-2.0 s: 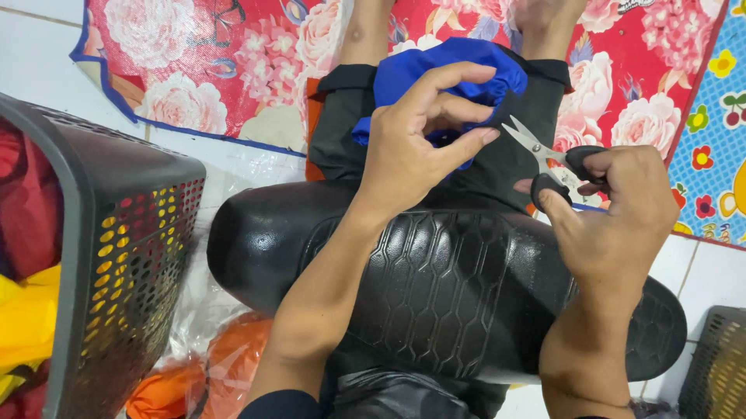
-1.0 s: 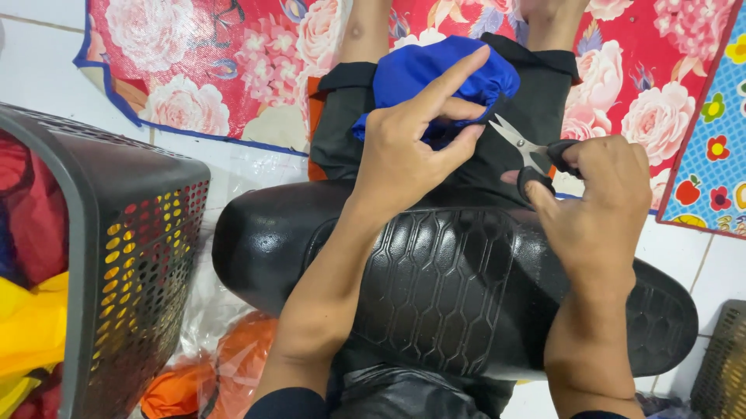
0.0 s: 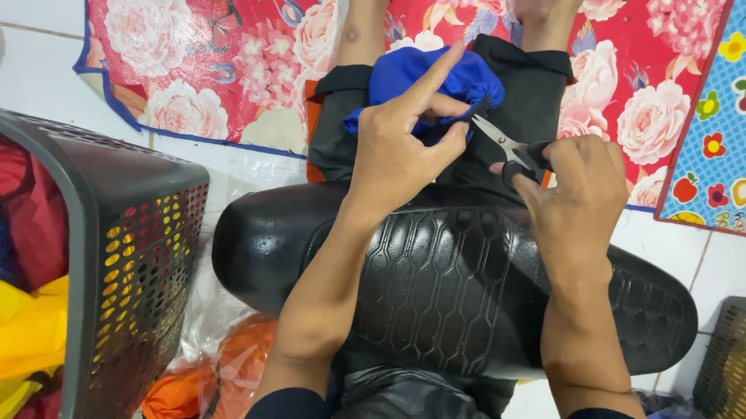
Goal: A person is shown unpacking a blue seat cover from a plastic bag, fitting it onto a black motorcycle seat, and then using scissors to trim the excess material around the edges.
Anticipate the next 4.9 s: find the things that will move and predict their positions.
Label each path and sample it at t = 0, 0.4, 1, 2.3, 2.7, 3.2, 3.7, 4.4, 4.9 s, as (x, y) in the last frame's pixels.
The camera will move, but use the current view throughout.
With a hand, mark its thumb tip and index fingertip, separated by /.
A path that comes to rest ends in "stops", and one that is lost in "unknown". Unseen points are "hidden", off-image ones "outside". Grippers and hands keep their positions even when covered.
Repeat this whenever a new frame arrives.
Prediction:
blue seat cover: (431, 91) (429, 91) (430, 99) (438, 105) (441, 113) (453, 127) (448, 117) stops
black-handled scissors: (515, 151) (516, 150) (511, 148) (564, 138) (554, 140) (573, 139) (572, 138) (575, 130) (585, 129)
left hand: (460, 124)/(458, 50) (462, 121)/(458, 50) (463, 124)/(458, 58) (494, 127)/(488, 134) (487, 122)/(486, 125) (436, 98)/(449, 59) (504, 151)/(510, 135) (511, 167)/(529, 127) (516, 160)/(525, 134)
right hand: (503, 164)/(547, 163) (499, 157)/(545, 161) (504, 156)/(546, 160) (531, 147)/(570, 135) (505, 152)/(560, 132) (519, 159)/(573, 130) (521, 150)/(570, 129) (522, 141)/(570, 130) (537, 158)/(577, 111)

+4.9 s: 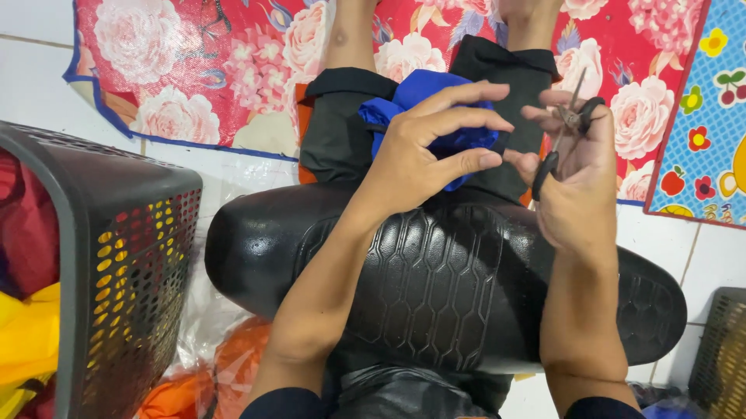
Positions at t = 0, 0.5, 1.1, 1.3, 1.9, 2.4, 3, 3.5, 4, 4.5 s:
blue seat cover: (431, 119) (416, 110) (407, 110) (406, 109) (396, 109) (401, 116) (404, 122) (401, 123) stops
black-handled scissors: (567, 126) (550, 155) (524, 159) (526, 159) (532, 160) (530, 165) (528, 164) (525, 162) (520, 162) (552, 147)
left hand: (501, 157)/(508, 131) (487, 137)/(494, 116) (470, 127)/(488, 110) (469, 126)/(483, 108) (465, 127)/(485, 113) (465, 132)/(491, 133) (463, 134)/(485, 138) (462, 134)/(483, 139) (461, 131)/(484, 132) (461, 124)/(477, 101)
right hand: (521, 155)/(559, 108) (518, 183)/(571, 153) (494, 185)/(555, 161) (495, 186)/(555, 167) (508, 180)/(564, 176) (501, 180)/(560, 180) (542, 180)/(564, 176) (535, 174)/(558, 173) (525, 181)/(550, 179) (511, 176)/(572, 153)

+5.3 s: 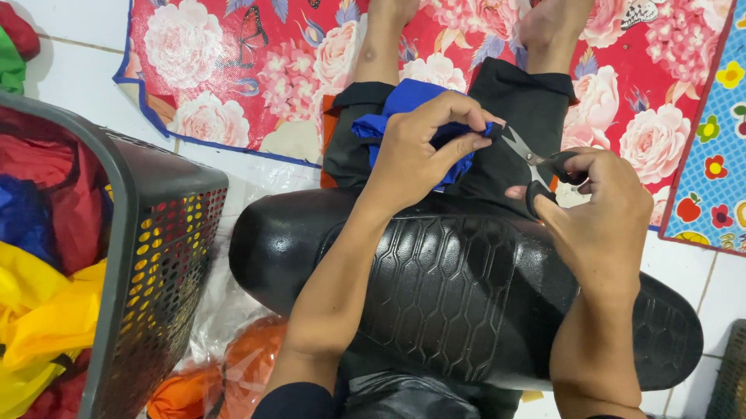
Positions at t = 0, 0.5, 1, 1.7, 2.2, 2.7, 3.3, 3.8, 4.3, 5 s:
blue seat cover: (420, 128) (420, 128) (421, 130) (421, 130) (424, 129) (423, 132) (430, 132) (432, 131) (419, 127) (426, 148)
black-handled scissors: (539, 166) (538, 167) (539, 168) (546, 165) (560, 162) (516, 211) (538, 200) (555, 173) (543, 172) (535, 183)
left hand: (487, 137)/(478, 132) (481, 138)/(497, 124) (481, 140)/(497, 130) (483, 144)/(496, 126) (487, 139)/(497, 117) (487, 130)/(493, 92) (489, 123)/(501, 95) (495, 145)/(499, 126) (487, 147)/(495, 130) (489, 158)/(497, 142)
right hand: (517, 188)/(571, 174) (523, 187)/(574, 175) (527, 186)/(578, 177) (529, 169)/(580, 178) (530, 175)/(593, 171) (495, 252)/(513, 197) (504, 233)/(518, 181) (527, 197)/(585, 172) (525, 192)/(572, 177) (525, 200)/(568, 197)

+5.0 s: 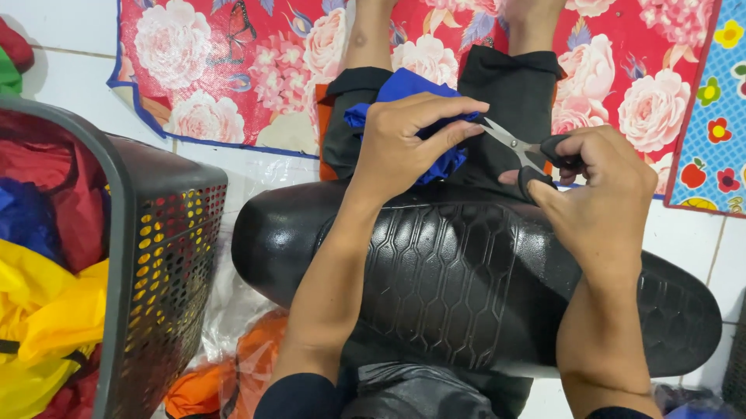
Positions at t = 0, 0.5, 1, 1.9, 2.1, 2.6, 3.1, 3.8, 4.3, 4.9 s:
blue seat cover: (413, 121) (420, 116) (423, 119) (419, 112) (417, 110) (414, 110) (414, 111) (417, 114) (426, 122) (424, 155)
black-handled scissors: (527, 151) (526, 147) (567, 131) (522, 138) (518, 137) (516, 138) (521, 135) (516, 136) (527, 133) (559, 283)
left hand: (476, 126)/(482, 108) (477, 120)/(485, 101) (469, 110)/(463, 96) (457, 103)/(463, 109) (457, 100)/(466, 105) (455, 99)/(462, 107) (460, 105)/(465, 106) (465, 105)/(467, 96) (469, 107)/(464, 92) (461, 113)/(460, 95)
right hand: (519, 170)/(561, 162) (513, 158)/(560, 156) (559, 150)/(590, 145) (498, 157)/(559, 149) (501, 154)/(553, 145) (514, 154)/(558, 147) (516, 149)/(558, 147) (518, 148)/(547, 153) (518, 142)/(553, 150) (546, 300)/(609, 302)

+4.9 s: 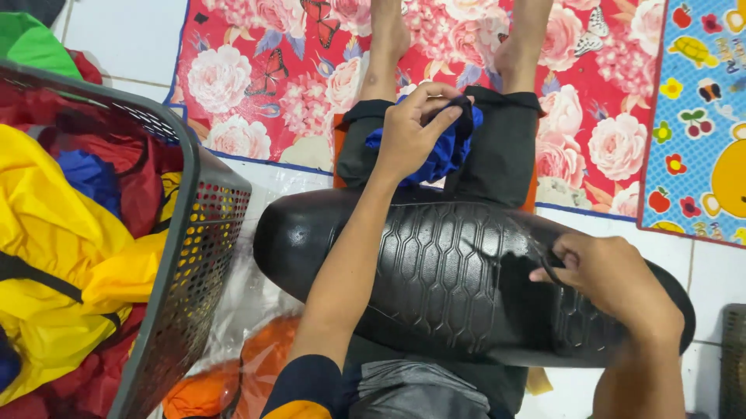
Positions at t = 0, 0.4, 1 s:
blue seat cover: (431, 142) (466, 192) (447, 114)
black-handled scissors: (543, 261) (545, 300) (569, 173)
left hand: (459, 109)/(458, 97) (499, 141)/(498, 125) (494, 62)/(509, 39)
right hand: (533, 277)/(585, 273) (542, 325)/(580, 324) (568, 193)/(587, 197)

